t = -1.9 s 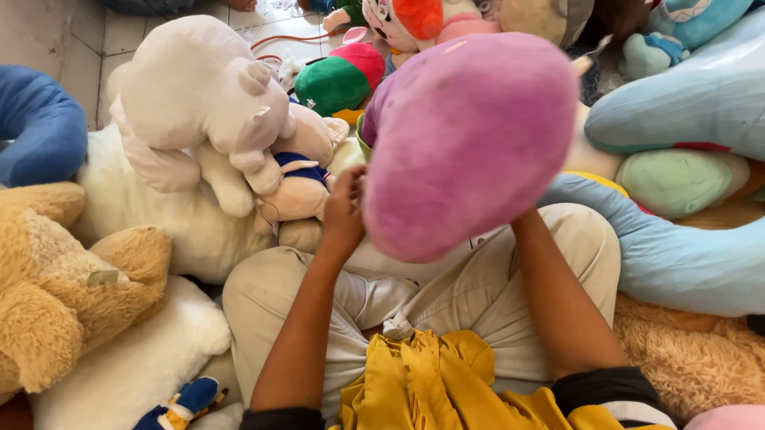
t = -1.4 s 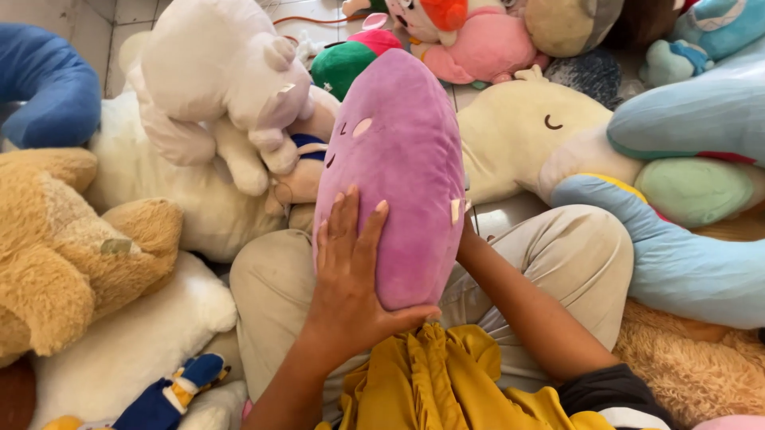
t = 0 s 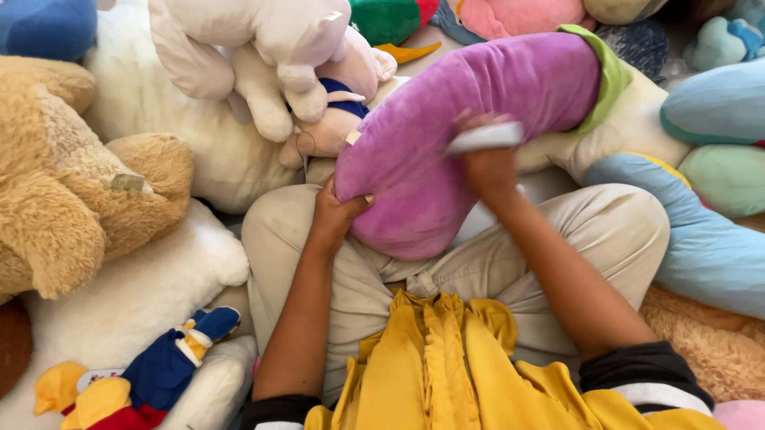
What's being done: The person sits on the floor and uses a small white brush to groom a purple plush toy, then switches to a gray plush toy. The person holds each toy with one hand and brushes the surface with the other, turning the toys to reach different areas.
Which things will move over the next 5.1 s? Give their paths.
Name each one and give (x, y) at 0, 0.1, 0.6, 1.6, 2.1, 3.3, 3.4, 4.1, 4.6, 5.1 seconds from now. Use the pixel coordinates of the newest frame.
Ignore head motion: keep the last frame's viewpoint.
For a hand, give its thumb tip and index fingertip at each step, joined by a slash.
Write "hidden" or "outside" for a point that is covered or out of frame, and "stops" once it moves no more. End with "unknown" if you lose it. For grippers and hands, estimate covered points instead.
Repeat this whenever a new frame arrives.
purple eggplant plush toy: (454, 131) (457, 133) (459, 131) (467, 132) (481, 132) (498, 133) (515, 123) (490, 123) (481, 124) (469, 122)
small white brush: (485, 139) (528, 120) (514, 121) (512, 88) (517, 81) (518, 100) (448, 162) (519, 84) (514, 88) (486, 111)
left hand: (380, 200)/(360, 166) (379, 199)/(361, 166) (383, 206)/(366, 173) (394, 214)/(381, 177) (406, 226)/(396, 196) (414, 235)/(408, 207) (417, 232)/(411, 210) (410, 175)/(380, 151) (399, 181)/(379, 165) (385, 178)/(369, 165)
right hand: (461, 143)/(461, 126) (507, 116)/(517, 90) (494, 114)/(503, 87) (471, 110)/(461, 94) (494, 89)/(487, 78) (505, 113)/(493, 121) (420, 175)/(414, 193) (491, 91)/(503, 57) (503, 104)/(503, 66) (467, 111)/(460, 89)

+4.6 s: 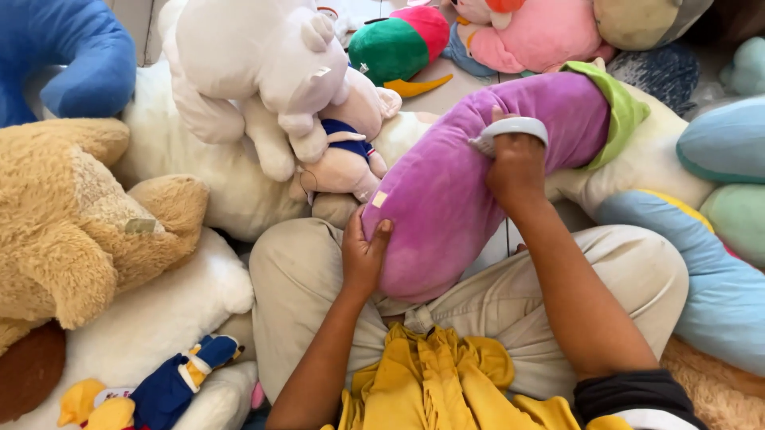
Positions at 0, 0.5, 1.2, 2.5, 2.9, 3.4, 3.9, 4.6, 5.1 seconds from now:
purple eggplant plush toy: (472, 167) (462, 164) (470, 167) (479, 166) (466, 174) (456, 163) (456, 167) (448, 171) (450, 154)
small white brush: (508, 130) (478, 154) (441, 196) (551, 134) (567, 137) (595, 128) (611, 125) (496, 160) (585, 146)
left hand: (390, 222)/(374, 205) (378, 218)/(367, 203) (367, 208)/(357, 200) (431, 176)/(399, 141) (472, 149)/(444, 135) (446, 184)/(430, 164) (434, 185)/(432, 169) (431, 192)/(430, 179) (413, 168)/(399, 143)
right hand: (498, 145)/(496, 109) (459, 155)/(451, 134) (422, 207)/(410, 197) (531, 150)/(567, 114) (537, 139)/(573, 126) (556, 143)/(621, 101) (602, 126)/(612, 93) (466, 163)/(464, 149) (572, 161)/(583, 148)

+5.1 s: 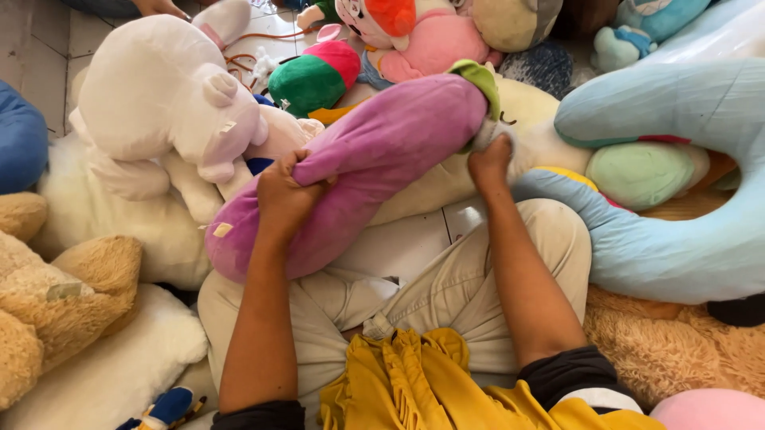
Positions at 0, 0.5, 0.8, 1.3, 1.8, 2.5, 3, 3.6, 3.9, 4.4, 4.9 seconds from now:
purple eggplant plush toy: (365, 161) (361, 164) (355, 209) (362, 211) (369, 202) (361, 203) (237, 109) (270, 44) (296, 64) (286, 42) (315, 31)
small white brush: (493, 136) (428, 215) (413, 238) (406, 246) (398, 256) stops
gray and cream plush toy: (516, 21) (516, 21) (516, 21) (516, 21) (516, 21) (516, 21) (516, 21) (516, 21) (516, 21) (516, 21) outside
left hand: (333, 180)/(317, 160) (308, 215)/(286, 197) (355, 226)/(340, 204) (362, 228)/(348, 207) (358, 219)/(347, 198) (352, 217)/(364, 203) (361, 127)/(378, 116) (349, 163)/(294, 129) (349, 178)/(331, 149) (350, 143)/(334, 108) (383, 172)/(393, 151)
right hand: (484, 151)/(491, 138) (418, 231)/(419, 223) (408, 243)/(407, 232) (394, 265)/(389, 251) (407, 253)/(391, 238) (477, 193)/(489, 157) (454, 182)/(475, 162) (347, 87)/(352, 86) (317, 143)/(350, 86) (404, 127)/(412, 110) (511, 38)/(516, 17)

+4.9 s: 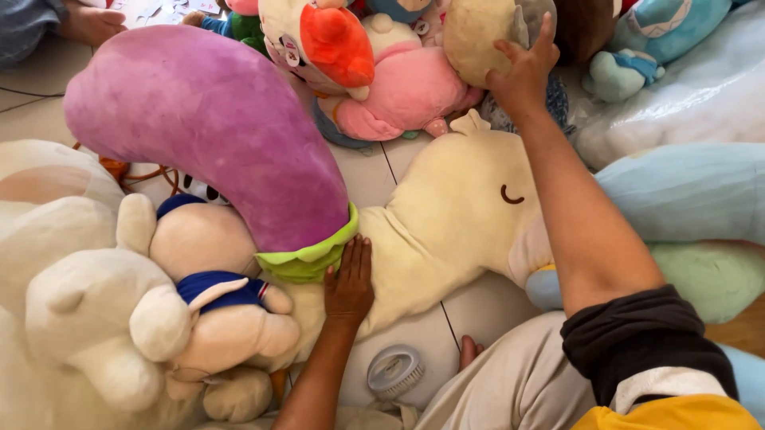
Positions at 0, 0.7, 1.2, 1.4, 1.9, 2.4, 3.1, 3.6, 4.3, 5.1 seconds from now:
purple eggplant plush toy: (227, 131) (201, 306) stops
small white brush: (394, 370) (394, 370) (394, 370) (394, 370) (394, 370) hidden hidden (408, 330) (381, 359) (434, 291)
gray and cream plush toy: (496, 36) (370, 223) (393, 357) (402, 371) outside (297, 423) (305, 392) (319, 402) (340, 394) (355, 375)
left hand: (357, 269)/(365, 240) (362, 274)/(336, 253) (350, 304)/(343, 290) (333, 333)/(334, 306) (285, 368)/(259, 352) (274, 362)/(259, 346) (276, 357)/(267, 343) (304, 356)/(300, 345) (317, 353)/(318, 338) (322, 350)/(331, 340)
right hand: (491, 71)/(495, 44) (413, 258)/(398, 258) (371, 404)/(381, 401) (365, 376)/(366, 378) (364, 399)/(347, 375) (377, 379)/(373, 369) (371, 369)/(387, 339) (377, 350)/(414, 317) (355, 403)/(351, 349) (419, 298)/(413, 267)

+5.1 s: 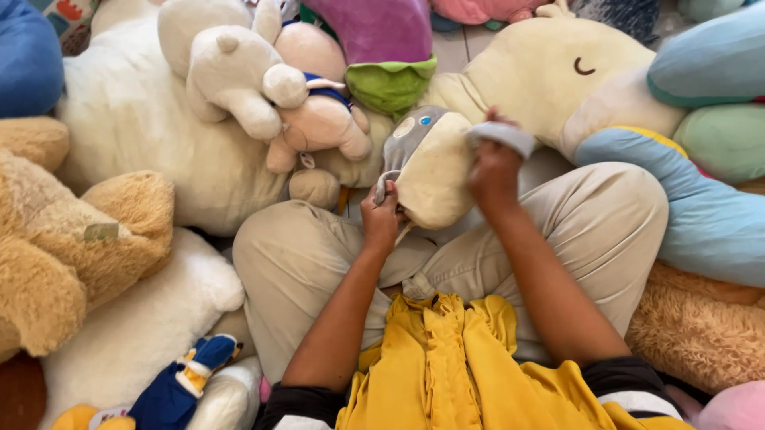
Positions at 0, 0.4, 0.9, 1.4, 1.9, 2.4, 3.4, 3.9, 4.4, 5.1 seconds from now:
small white brush: (501, 137) (502, 137) (486, 150) (464, 161) (444, 174) (428, 183) (431, 168) (433, 166) (445, 158) (474, 147)
right hand: (485, 145)/(489, 112) (486, 147)/(490, 113) (472, 163)/(472, 131) (453, 168)/(446, 141) (439, 179)/(429, 155) (406, 189)/(403, 165) (416, 174)/(405, 158) (423, 175)/(407, 156) (435, 175)/(420, 157) (458, 155)/(458, 129)

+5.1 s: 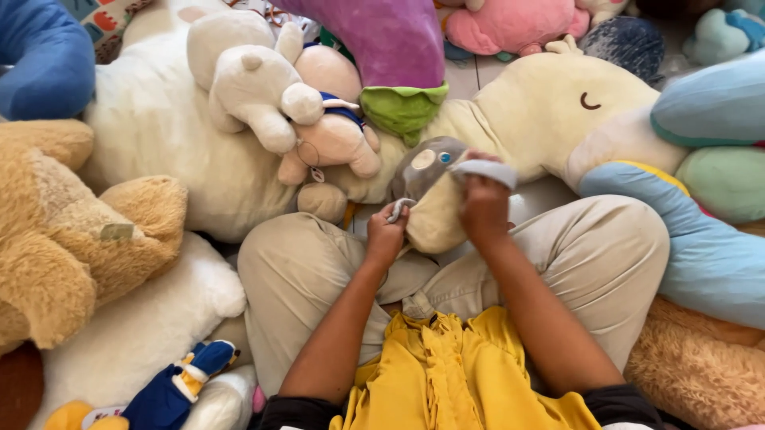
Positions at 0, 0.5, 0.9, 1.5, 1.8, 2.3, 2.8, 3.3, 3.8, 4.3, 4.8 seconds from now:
small white brush: (483, 172) (480, 175) (502, 165) (487, 153) (487, 156) (496, 141) (485, 136) (481, 140) (486, 140) (481, 141) (479, 147)
gray and cream plush toy: (436, 193) (432, 195) (436, 194) (437, 195) (437, 197) (435, 187) (433, 195) (435, 205) stops
left hand: (407, 207)/(408, 202) (402, 207)/(403, 202) (401, 207)/(402, 202) (407, 208)/(404, 205) (391, 193)/(393, 194) (435, 196)/(392, 163) (424, 201)/(404, 186) (432, 214)/(418, 198) (438, 219)/(422, 198) (439, 221)/(425, 197) (441, 224)/(429, 199)
right hand: (467, 179)/(468, 154) (465, 184)/(465, 158) (484, 181)/(484, 148) (475, 177)/(477, 148) (479, 180)/(478, 160) (483, 165)/(494, 127) (463, 149)/(464, 137) (462, 154)/(460, 126) (468, 154)/(463, 134) (466, 166)/(460, 136) (469, 174)/(464, 156)

